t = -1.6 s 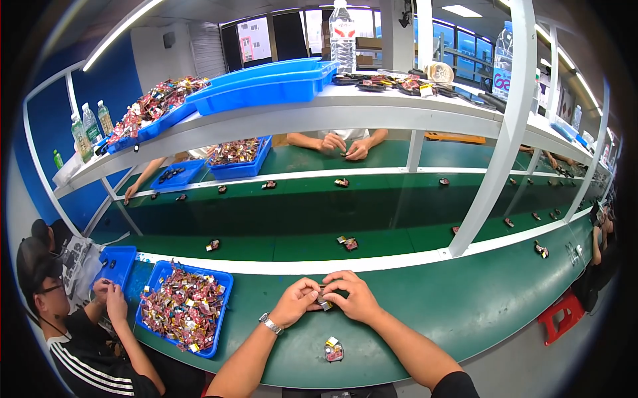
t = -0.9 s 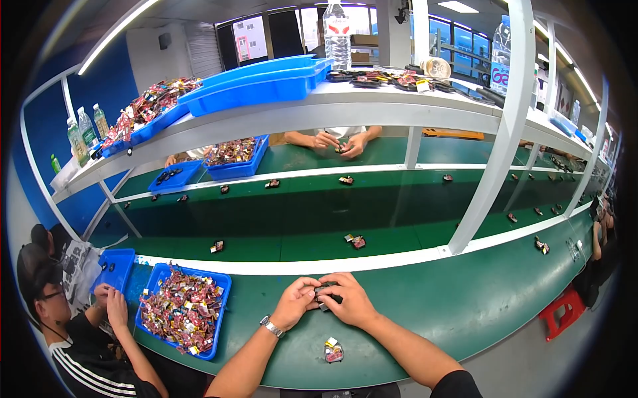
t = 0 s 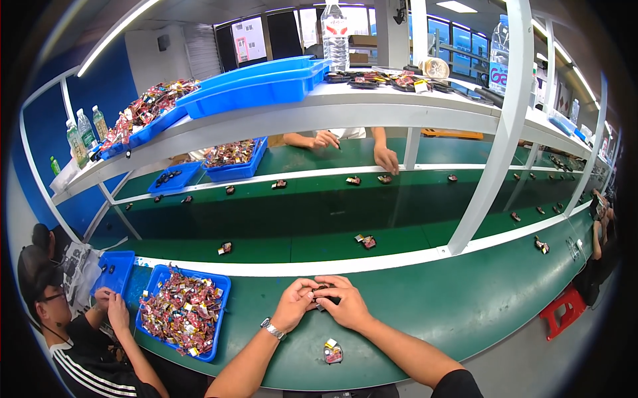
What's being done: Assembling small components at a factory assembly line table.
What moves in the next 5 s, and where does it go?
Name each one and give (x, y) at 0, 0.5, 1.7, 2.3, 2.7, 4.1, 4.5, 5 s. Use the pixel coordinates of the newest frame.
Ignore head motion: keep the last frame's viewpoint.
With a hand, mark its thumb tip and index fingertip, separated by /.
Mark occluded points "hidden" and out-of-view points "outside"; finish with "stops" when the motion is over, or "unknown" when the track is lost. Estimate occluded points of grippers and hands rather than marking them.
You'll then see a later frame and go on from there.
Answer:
small black casing with red circuit board: (320, 297) (320, 294) (318, 295) (320, 295) (320, 294) (424, 265) (448, 258) (448, 258)
small black casing with red circuit board: (367, 242) (367, 242) (367, 242) (367, 242) (367, 242) (367, 242) (438, 235) (331, 308)
left hand: (313, 293)/(316, 287) (314, 293)/(316, 285) (314, 292)/(318, 285) (315, 294)/(318, 286) (316, 293)/(319, 286) (324, 300)/(328, 287) (319, 295)/(325, 288) (319, 291)/(332, 286)
right hand: (320, 300)/(315, 293) (321, 299)/(317, 292) (325, 297)/(321, 292) (326, 297)/(324, 292) (327, 299)/(326, 294) (420, 259)/(424, 259) (412, 238)/(424, 228) (336, 309)/(322, 277)

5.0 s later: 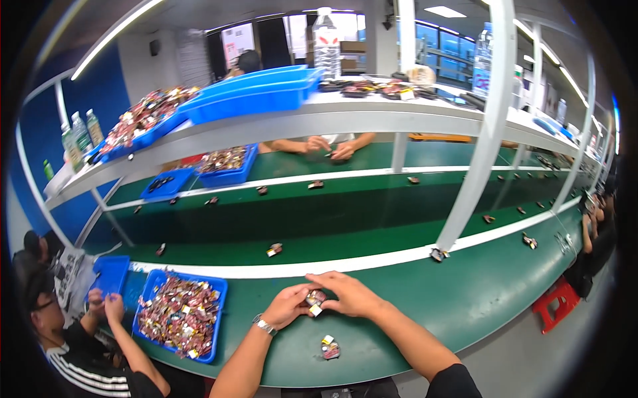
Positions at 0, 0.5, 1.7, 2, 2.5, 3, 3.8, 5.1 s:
small black casing with red circuit board: (315, 300) (308, 292) (301, 294) (305, 295) (308, 295) (307, 295) stops
left hand: (306, 289)/(319, 285) (298, 291)/(302, 281) (306, 297)/(312, 286) (305, 298)/(310, 285) (306, 300)/(312, 288) (303, 295)/(309, 287) stops
right hand: (324, 306)/(309, 275) (311, 295)/(305, 285) (317, 300)/(315, 294) (318, 304)/(314, 300) (315, 304)/(312, 300) (311, 300)/(309, 296) (312, 301)/(308, 295) (311, 297)/(308, 291)

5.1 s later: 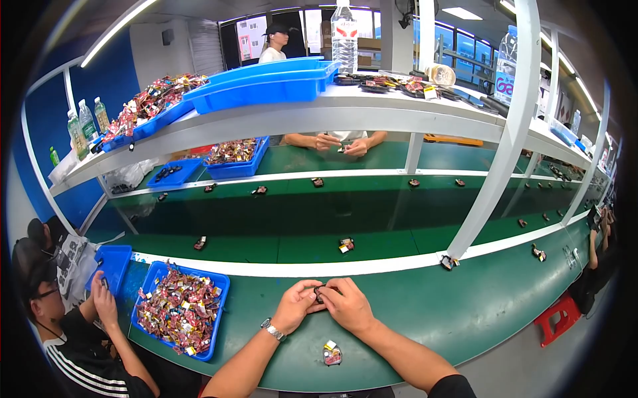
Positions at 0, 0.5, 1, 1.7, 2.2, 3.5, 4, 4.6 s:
small black casing with red circuit board: (319, 295) (320, 294) (357, 246) (439, 236) stops
small black casing with red circuit board: (346, 245) (346, 245) (337, 264) (327, 282) (308, 307) (320, 302) (332, 303) (333, 299)
left hand: (315, 294)/(319, 284) (316, 293)/(320, 284) (310, 287)/(311, 272) (310, 287)/(316, 284) (315, 293)/(324, 281) (323, 302)/(329, 287) stops
right hand: (324, 297)/(321, 290) (326, 296)/(322, 291) (359, 249)/(361, 242) (338, 284)/(346, 263) (334, 305)/(328, 294) (331, 301)/(329, 296) (330, 305)/(328, 299) (325, 305)/(323, 298)

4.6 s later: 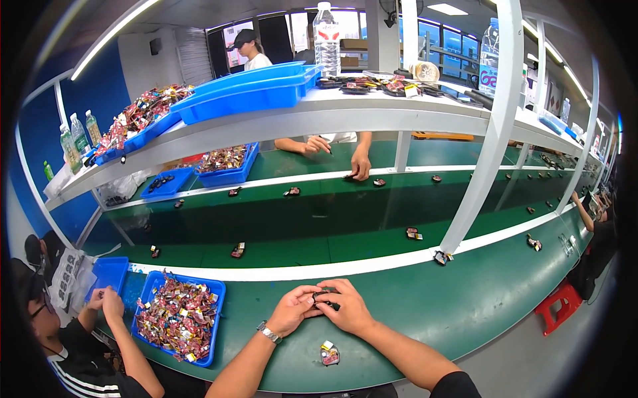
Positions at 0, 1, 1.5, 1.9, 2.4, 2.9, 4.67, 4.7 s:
small black casing with red circuit board: (321, 298) (316, 296) (307, 299) (308, 300) (316, 303) (314, 300) (359, 246) (359, 246)
small black casing with red circuit board: (238, 250) (238, 250) (238, 250) (238, 250) (238, 250) (238, 250) (308, 287) (307, 287)
left hand: (312, 298)/(319, 290) (309, 295)/(315, 285) (312, 296)/(318, 287) (313, 296)/(319, 288) (313, 295)/(316, 290) (315, 294)/(317, 284) (304, 290)/(306, 277) (304, 291)/(306, 277)
right hand: (320, 306)/(317, 300) (321, 300)/(318, 293) (323, 301)/(320, 294) (323, 300)/(322, 295) (320, 302)/(320, 294) (326, 292)/(327, 285) (321, 296)/(312, 282) (321, 296)/(311, 283)

